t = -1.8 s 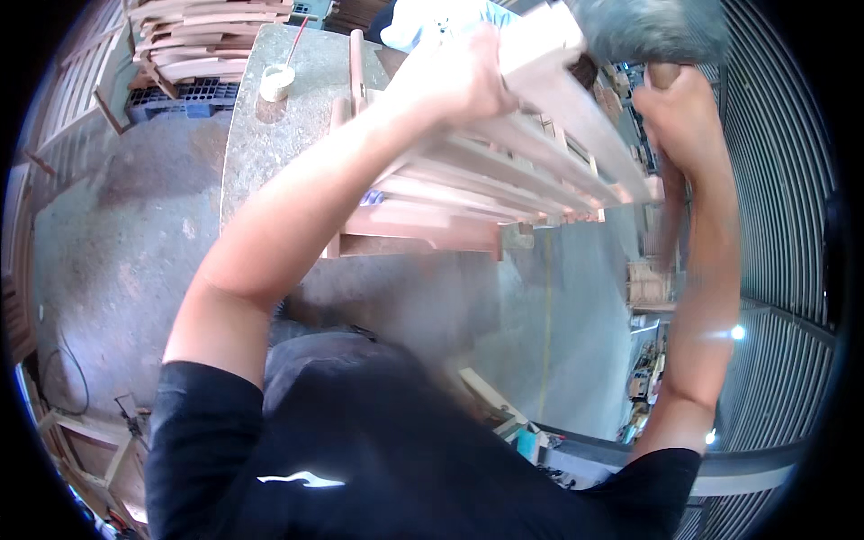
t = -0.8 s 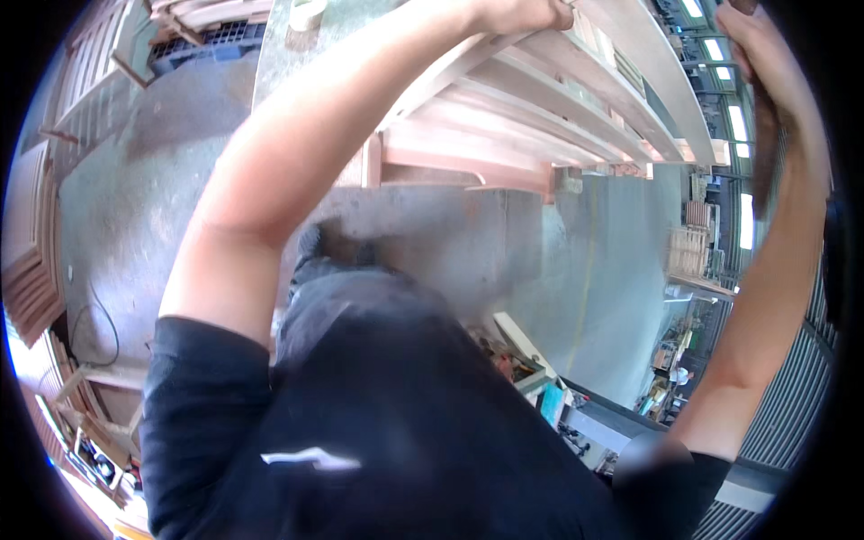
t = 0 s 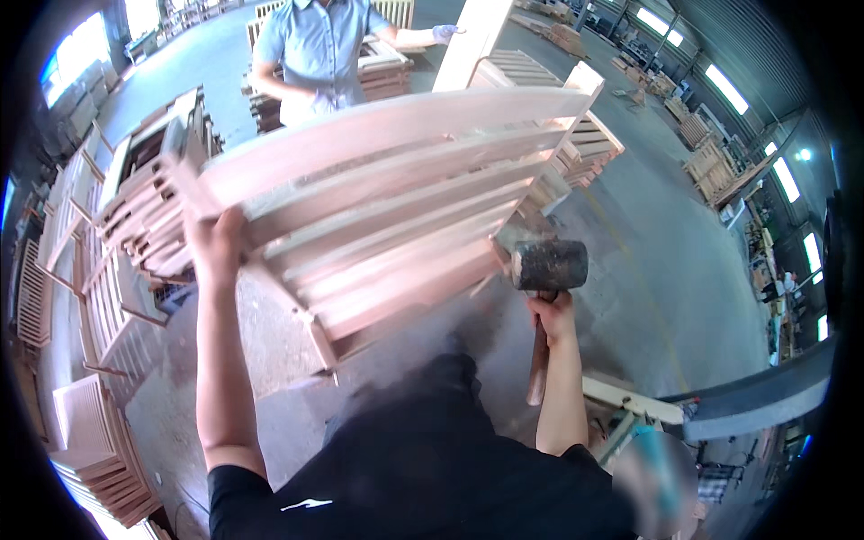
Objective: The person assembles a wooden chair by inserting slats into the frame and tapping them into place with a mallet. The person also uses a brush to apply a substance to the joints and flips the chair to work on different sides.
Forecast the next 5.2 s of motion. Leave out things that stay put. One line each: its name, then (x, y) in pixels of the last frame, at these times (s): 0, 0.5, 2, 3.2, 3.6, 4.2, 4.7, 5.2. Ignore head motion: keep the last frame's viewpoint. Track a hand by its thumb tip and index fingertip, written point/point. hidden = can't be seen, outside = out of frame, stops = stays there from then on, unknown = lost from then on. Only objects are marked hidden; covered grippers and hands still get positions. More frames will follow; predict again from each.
black rubber mallet with wooden handle: (548, 286) (555, 192) (548, 193) (580, 222) stops
slatted wooden chair frame: (398, 209) (468, 197) stops
wooden rail with two leg posts: (473, 40) (473, 40) outside (525, 23) (526, 28) (522, 81) (500, 86) (534, 39)
left hand: (232, 209)/(223, 185) (416, 125)/(392, 56) outside (392, 25)/(366, 0) (387, 34)/(368, 9) (379, 112)/(381, 54) (498, 41)/(443, 21) (527, 24)/(477, 11)
right hand: (529, 298)/(537, 294) (536, 199)/(542, 202) (527, 198)/(531, 196) (573, 84)/(586, 32) (578, 82)/(580, 36) (570, 75)/(593, 46) (571, 78)/(592, 49) (566, 100)/(544, 78)

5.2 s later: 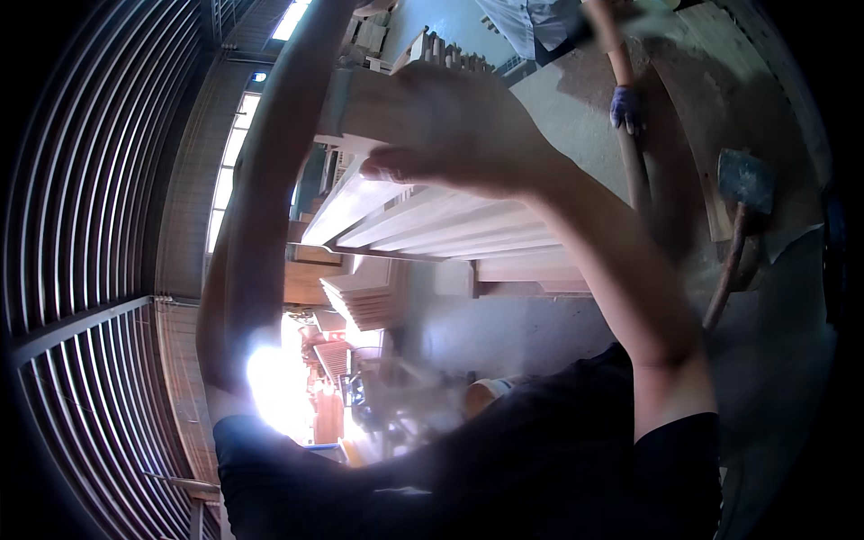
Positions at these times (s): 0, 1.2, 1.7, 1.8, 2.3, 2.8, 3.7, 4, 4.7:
black rubber mallet with wooden handle: (743, 209) (743, 209) (743, 209) (737, 199) (743, 199) (759, 108) hidden hidden hidden
wooden rail with two leg posts: (308, 115) (311, 114) (303, 123) (291, 128) (280, 128) (382, 150) (372, 188) (390, 178) (392, 174)
left hand: (301, 90)/(311, 85) (286, 91)/(300, 102) (277, 101)/(293, 118) (271, 100)/(289, 120) (282, 98)/(303, 125) (347, 58)/(357, 86) (325, 94)/(344, 100) (327, 79)/(346, 87) (330, 72)/(349, 82)
right hand: (382, 167)/(402, 98) (371, 170)/(399, 107) (687, 178)/(697, 164) (736, 229)/(752, 216) (740, 217)/(760, 219) (758, 131)/(769, 135) unknown

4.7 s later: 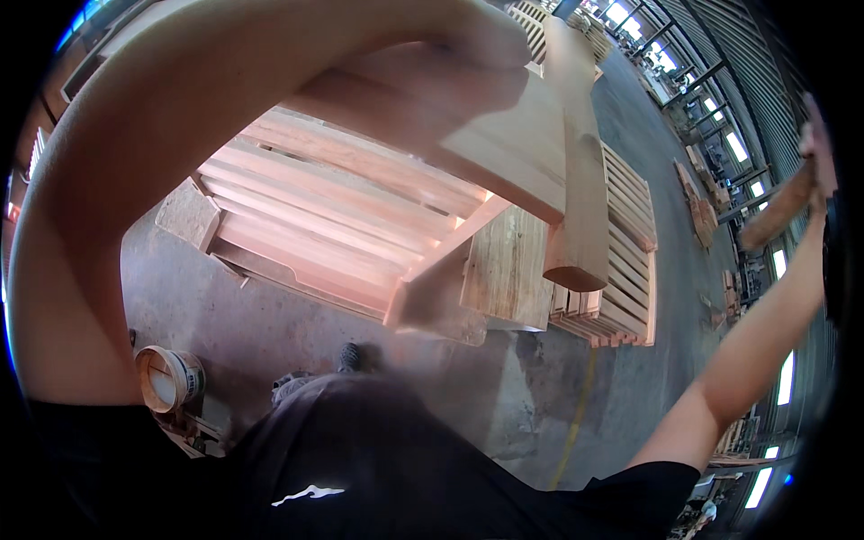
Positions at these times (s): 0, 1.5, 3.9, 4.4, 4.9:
slatted wooden chair frame: (331, 209) (248, 164) outside outside outside
wooden rail with two leg posts: (391, 108) (277, 14) outside outside outside
left hand: (528, 55)/(485, 44) (185, 15)/outside outside outside outside

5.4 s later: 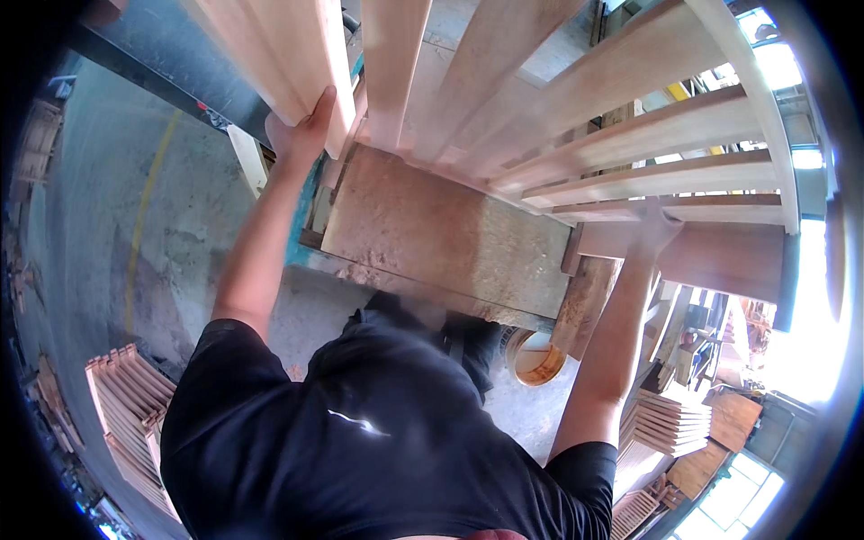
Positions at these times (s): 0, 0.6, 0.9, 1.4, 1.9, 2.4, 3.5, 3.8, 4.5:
slatted wooden chair frame: (560, 101) (550, 102) (547, 108) (544, 112) (540, 114) (538, 114) (533, 125) (553, 154) (548, 139)
wooden rail with two leg posts: (277, 54) (294, 68) (292, 64) (282, 76) (305, 90) (316, 100) (310, 112) (303, 90) (271, 66)
left hand: (331, 91)/(311, 83) (344, 109)/(326, 102) (349, 131)/(334, 117) (333, 105)/(313, 84) (337, 122)/(338, 97) (318, 57)/(351, 46) (308, 66)/(336, 57) (333, 104)/(324, 89) (331, 105)/(316, 101)
right hand: (651, 187)/(672, 192) (653, 181)/(661, 178) (653, 177)/(660, 187) (475, 193)/(478, 179) (362, 77)/(381, 70) (363, 78)/(378, 73) (360, 84)/(368, 87) (376, 81)/(388, 86) (630, 229)/(636, 234)

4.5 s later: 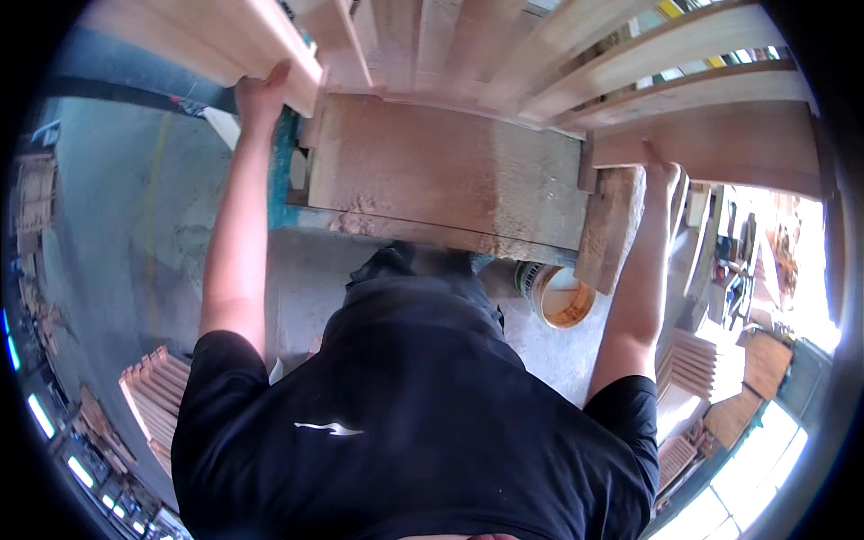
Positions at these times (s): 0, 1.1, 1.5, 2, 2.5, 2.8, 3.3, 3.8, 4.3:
slatted wooden chair frame: (527, 47) (505, 31) (500, 33) (495, 37) (491, 33) (509, 37) (494, 44) (482, 47) (485, 46)
wooden rail with two leg posts: (216, 40) (252, 50) (254, 52) (254, 53) (252, 49) (205, 27) (191, 17) stops
right hand: (642, 144)/(650, 150) (644, 142)/(649, 146) (646, 142)/(648, 145) (645, 144)/(648, 145) (646, 143)/(646, 149) (638, 147)/(644, 160) (632, 170)/(629, 180) (633, 171)/(630, 178) (624, 180)/(626, 179)

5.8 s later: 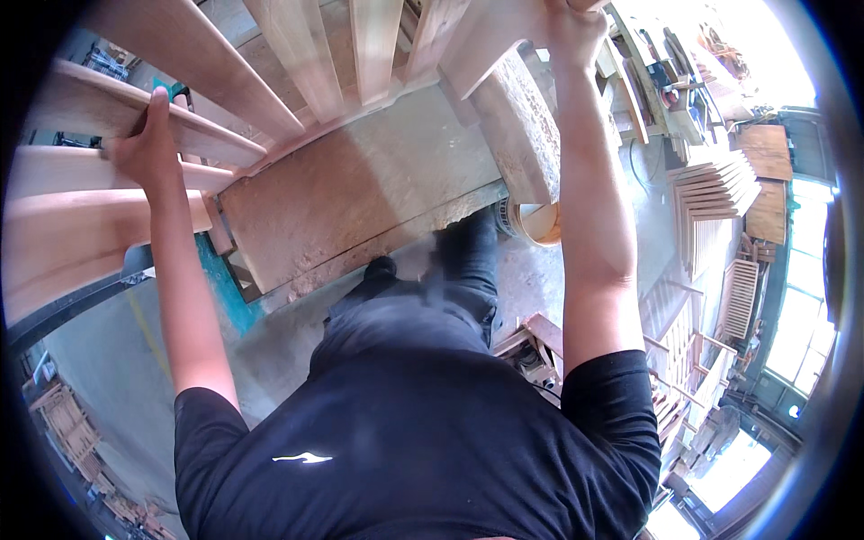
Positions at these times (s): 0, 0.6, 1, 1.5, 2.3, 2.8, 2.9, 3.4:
slatted wooden chair frame: (277, 67) (287, 54) (319, 29) (307, 22) (279, 55) (275, 57) (274, 57) (287, 84)
wooden rail with two leg posts: (88, 243) (85, 253) (101, 236) (87, 229) (82, 239) (80, 240) (77, 242) (62, 248)
left hand: (164, 88)/(142, 101) (161, 97)/(134, 109) (152, 104)/(122, 130) (148, 95)/(128, 114) (156, 86)/(141, 92) (157, 85)/(144, 97) (155, 87)/(142, 96) (173, 87)/(162, 88)

